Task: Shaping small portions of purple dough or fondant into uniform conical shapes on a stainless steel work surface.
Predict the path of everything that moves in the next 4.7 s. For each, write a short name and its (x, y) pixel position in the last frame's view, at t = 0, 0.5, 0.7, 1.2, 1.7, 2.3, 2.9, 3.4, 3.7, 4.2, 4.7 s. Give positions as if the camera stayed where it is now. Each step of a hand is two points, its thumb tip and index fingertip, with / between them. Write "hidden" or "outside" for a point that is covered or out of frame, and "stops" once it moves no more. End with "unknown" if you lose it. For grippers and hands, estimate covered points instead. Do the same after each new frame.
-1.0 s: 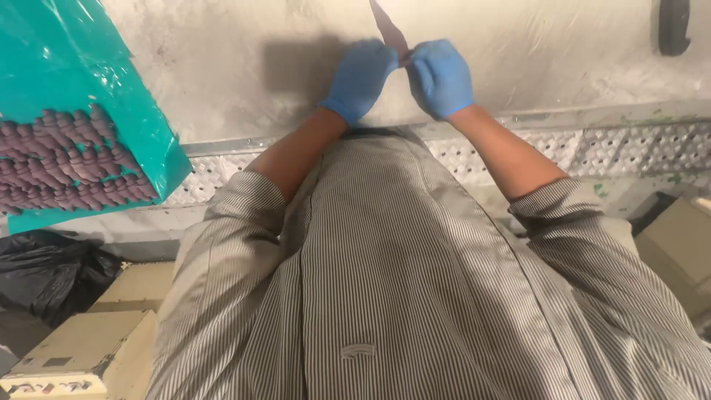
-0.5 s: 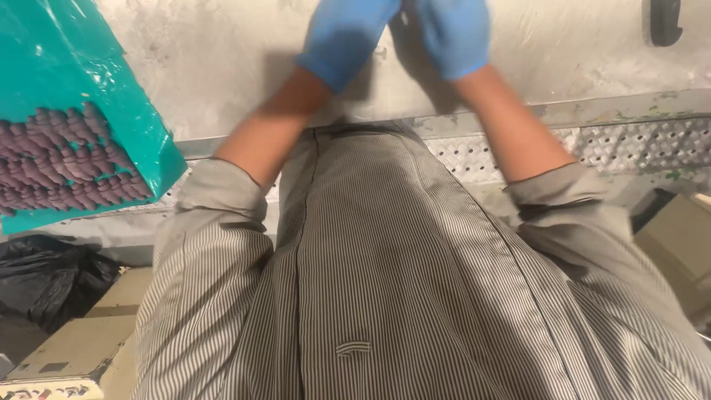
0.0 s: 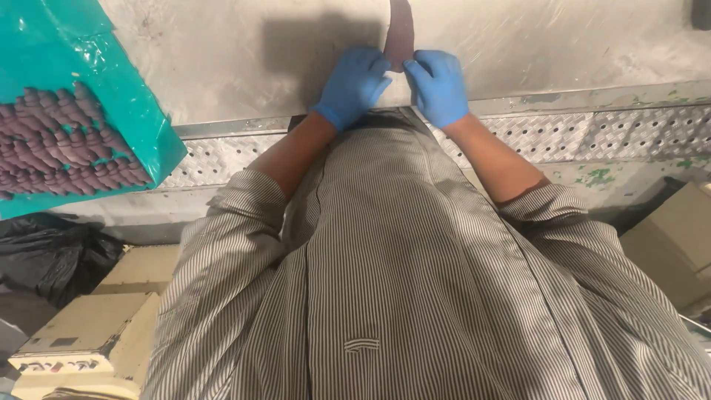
purple dough piece: (400, 40) (403, 30) (402, 10) outside (413, 80) (432, 102) (422, 102) (407, 108) (384, 112) (256, 113) outside
left hand: (384, 85)/(386, 72) (389, 89)/(392, 51) (386, 71)/(393, 33) (364, 70)/(344, 30) (365, 90)/(372, 67) (364, 110)/(373, 91) (361, 122)/(372, 105) (353, 120)/(361, 107) (344, 128)/(352, 114) (231, 111)/(222, 86) outside
right hand: (408, 79)/(406, 68) (393, 98)/(403, 59) (393, 81)/(403, 40) (387, 32)/(387, 24) (440, 70)/(412, 58) (444, 104)/(431, 85) (434, 110)/(413, 93) (423, 120)/(400, 97) (401, 123)/(377, 96) (275, 116)/(244, 96) (49, 66)/(21, 34)

